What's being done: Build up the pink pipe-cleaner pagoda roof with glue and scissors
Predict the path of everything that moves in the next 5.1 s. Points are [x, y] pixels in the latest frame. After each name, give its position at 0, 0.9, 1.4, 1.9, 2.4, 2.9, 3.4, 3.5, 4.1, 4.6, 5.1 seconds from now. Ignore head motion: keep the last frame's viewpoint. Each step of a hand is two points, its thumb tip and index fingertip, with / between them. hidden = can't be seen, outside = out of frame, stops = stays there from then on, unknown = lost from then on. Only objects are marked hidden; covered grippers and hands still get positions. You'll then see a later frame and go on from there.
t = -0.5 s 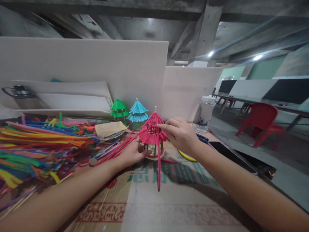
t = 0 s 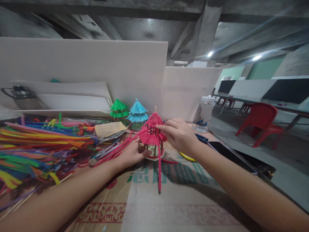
long pink pipe cleaner: [159, 159] [158, 153] [157, 152] [156, 151] [157, 151] [157, 151] [156, 152] [156, 152] [156, 155] [158, 158] [167, 195]
scissors with yellow and orange handles: [186, 157] [186, 157] [186, 157] [181, 148] [182, 147] [183, 145] [193, 128] [196, 133] [195, 141] [191, 142] [189, 142]
left hand: [153, 151]/[152, 148] [152, 148]/[151, 143] [151, 149]/[149, 143] [150, 147]/[148, 143] [150, 148]/[148, 143] [151, 147]/[148, 143] [150, 147]/[149, 141] [150, 147]/[147, 142] [150, 148]/[148, 143] [150, 150]/[148, 145] [151, 150]/[150, 143]
right hand: [162, 130]/[156, 128] [174, 118]/[169, 121] [177, 126]/[172, 129] [181, 156]/[176, 148] [186, 150]/[180, 147] [181, 146]/[179, 140] [187, 133]/[183, 127] [193, 141]/[183, 132] [190, 149]/[182, 142] [185, 150]/[181, 143] [183, 148]/[182, 143]

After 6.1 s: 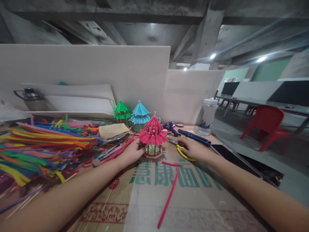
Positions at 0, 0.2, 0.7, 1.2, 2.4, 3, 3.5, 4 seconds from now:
long pink pipe cleaner: [169, 197] [169, 197] [169, 197] [169, 197] [189, 176] [182, 170] [179, 170] [168, 157]
short pink pipe cleaner: [171, 164] [171, 164] [171, 164] [171, 164] [171, 164] [171, 164] [171, 164] [167, 159]
left hand: [148, 148]/[152, 143] [149, 148]/[152, 143] [154, 151]/[154, 141] stops
right hand: [180, 148]/[176, 143] [178, 147]/[175, 142] [178, 146]/[175, 142] [179, 145]/[175, 142] [177, 152]/[177, 155] [177, 146]/[177, 149] [176, 147]/[180, 151] [173, 160]/[174, 161]

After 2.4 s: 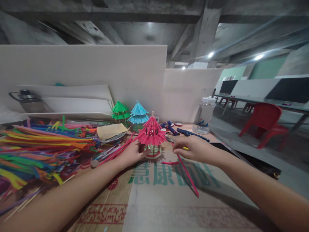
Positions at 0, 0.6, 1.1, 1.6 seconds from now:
long pink pipe cleaner: [188, 174] [180, 169] [177, 169] [167, 156]
right hand: [175, 151]/[175, 154] [175, 145]/[175, 148] [174, 146]/[178, 150] [171, 159]/[172, 160]

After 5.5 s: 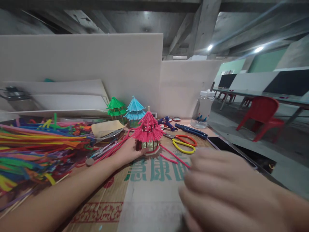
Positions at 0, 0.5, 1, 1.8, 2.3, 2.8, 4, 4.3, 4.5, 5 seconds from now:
long pink pipe cleaner: [175, 157] [165, 148] [190, 148] [170, 175] stops
blue hot glue gun: [167, 122] [167, 122] [167, 122] [167, 122] [165, 121] [178, 103] [167, 115] stops
left hand: [151, 149]/[152, 139] [151, 149]/[153, 140] [151, 150]/[151, 142] [149, 147]/[151, 136] [146, 146]/[148, 137] [145, 144]/[146, 136] [146, 144]/[147, 137] [147, 144]/[147, 138] [146, 144]/[148, 137] [146, 144]/[147, 140]
right hand: [178, 191]/[178, 194] [168, 151]/[171, 151] [175, 137]/[175, 136] [172, 129]/[174, 127] [163, 123]/[164, 121] [170, 110]/[170, 109] [160, 121]/[167, 120] stops

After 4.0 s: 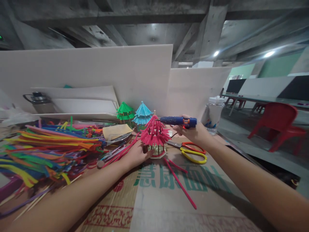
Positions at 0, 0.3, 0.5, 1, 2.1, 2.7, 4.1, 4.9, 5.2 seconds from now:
left hand: [155, 149]/[155, 142] [155, 149]/[155, 143] [155, 149]/[156, 142] [155, 149]/[156, 145] [154, 150]/[156, 145] [153, 150]/[153, 150] [155, 149]/[154, 140] stops
right hand: [171, 127]/[177, 126] [170, 127]/[178, 127] [171, 127]/[178, 126] [172, 127]/[176, 126] [171, 127]/[176, 126] [171, 127]/[177, 127] [170, 134]/[175, 131] stops

